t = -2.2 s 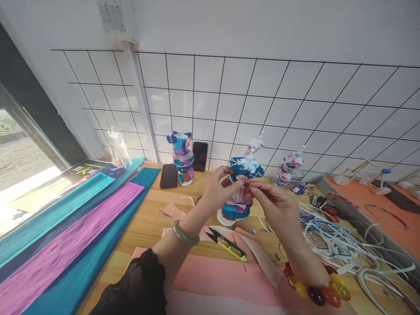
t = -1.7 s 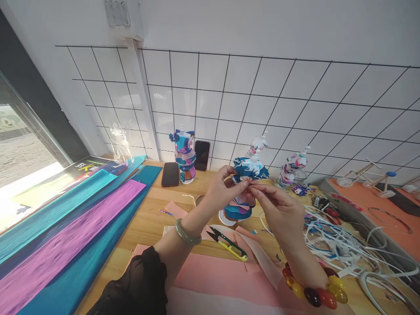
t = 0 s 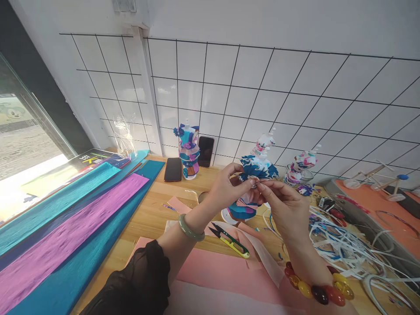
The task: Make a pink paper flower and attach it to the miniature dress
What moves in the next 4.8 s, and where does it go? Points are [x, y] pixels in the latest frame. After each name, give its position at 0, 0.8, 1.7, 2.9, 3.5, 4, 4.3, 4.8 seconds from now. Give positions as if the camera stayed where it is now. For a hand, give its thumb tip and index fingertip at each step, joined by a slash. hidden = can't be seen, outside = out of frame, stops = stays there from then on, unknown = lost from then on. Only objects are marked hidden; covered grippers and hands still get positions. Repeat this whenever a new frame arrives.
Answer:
left hand: [256, 180]/[251, 175] [256, 180]/[251, 175] [256, 180]/[251, 174] [256, 180]/[249, 173] [257, 178]/[249, 171] [254, 174]/[242, 163] stops
right hand: [261, 186]/[260, 185] [262, 184]/[261, 184] [263, 183]/[261, 184] [261, 182]/[261, 182] [276, 179]/[264, 183] [273, 181]/[259, 182] [261, 184]/[260, 183] [265, 182]/[260, 184]

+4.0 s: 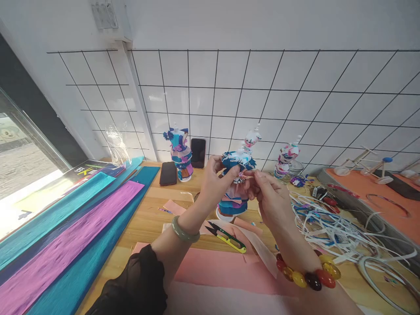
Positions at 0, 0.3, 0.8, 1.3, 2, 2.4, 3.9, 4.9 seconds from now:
teal and pink miniature dress on stand: [235, 188] [235, 188] [236, 189] [237, 189] [234, 202] [231, 199] hidden [219, 154]
left hand: [239, 169]/[228, 160] [240, 169]/[230, 162] [240, 169]/[231, 161] [234, 166]/[226, 158] [163, 200]/[163, 198] [166, 214]/[168, 212] [165, 211]/[169, 214] [170, 216]/[172, 217]
right hand: [257, 173]/[245, 176] [245, 177]/[246, 177] [249, 175]/[246, 178] [265, 171]/[250, 181] [334, 160]/[310, 170] [257, 141]/[256, 152] unknown

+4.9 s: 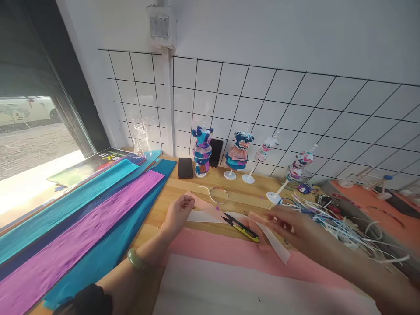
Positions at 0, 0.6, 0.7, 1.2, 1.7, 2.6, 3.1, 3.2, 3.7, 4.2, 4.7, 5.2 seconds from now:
yellow and black snips: [242, 228] [242, 228] [242, 228] [239, 227] [235, 225] [239, 243] [250, 220] [256, 217] [278, 224] [278, 228] [277, 233] [277, 233]
white paper strip: [220, 218] [220, 218] [220, 218] [220, 218] [220, 218] [220, 218] [220, 218] [220, 218] [220, 218] [242, 216] [230, 199] [232, 158]
left hand: [195, 201]/[195, 203] [196, 202]/[195, 198] [196, 202]/[194, 198] [191, 199]/[190, 195] [194, 202]/[196, 201] [210, 232]/[214, 229] [209, 231]/[210, 233] [209, 231]/[210, 234] [209, 231]/[213, 232] [207, 231]/[217, 222] [205, 214]/[205, 211] [206, 215]/[206, 226]
right hand: [269, 221]/[261, 219] [267, 221]/[263, 219] [266, 220]/[262, 219] [245, 224]/[242, 226] [240, 223]/[238, 223] [246, 248]/[236, 239] [255, 225]/[246, 217] [264, 220]/[255, 214] [280, 230]/[275, 225] [263, 213]/[264, 221] [255, 183]/[253, 186] [262, 154]/[256, 154]

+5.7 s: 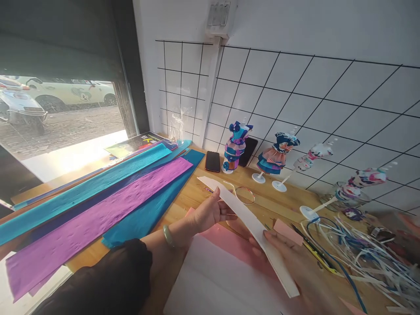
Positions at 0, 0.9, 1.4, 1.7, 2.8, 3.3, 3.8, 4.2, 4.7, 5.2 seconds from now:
white paper strip: [249, 221] [229, 243] [228, 245] [221, 244] [218, 237] [224, 239] [234, 246] [250, 239] hidden [312, 228]
long pink paper strip: [238, 228] [264, 219] [239, 220] [229, 229] [231, 229] [233, 242] [244, 251] [252, 254] [282, 240] [274, 226]
left hand: [219, 188]/[235, 193] [224, 195]/[227, 196] [224, 197]/[232, 200] [218, 189]/[230, 198] [232, 210]/[237, 208] [237, 217]/[246, 227] [244, 226]/[247, 245] [251, 238]/[249, 257] [256, 250]/[264, 262] [248, 233]/[265, 250]
right hand: [262, 230]/[257, 233] [272, 224]/[275, 236] [252, 242]/[239, 235] [248, 280]/[238, 280] unknown

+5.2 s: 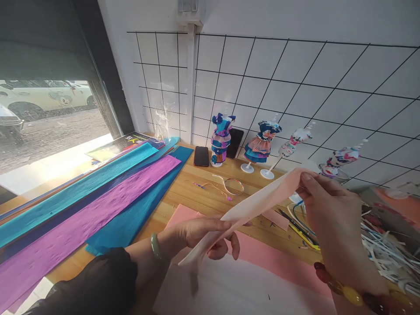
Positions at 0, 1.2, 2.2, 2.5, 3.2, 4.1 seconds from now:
white paper strip: [243, 210] [229, 182] [184, 194] [173, 193] stops
long pink paper strip: [255, 213] [229, 177] [200, 189] [201, 191] [202, 194] [203, 197]
left hand: [229, 223]/[249, 237] [180, 167]/[191, 168] [208, 186]/[212, 188] [211, 189]/[217, 191] [207, 189]/[212, 189] [216, 195]/[225, 211]
right hand: [303, 174]/[305, 174] [272, 189]/[276, 181] [235, 198]/[235, 197] [231, 200]/[230, 199] [233, 201]/[234, 208] [242, 199]/[243, 206]

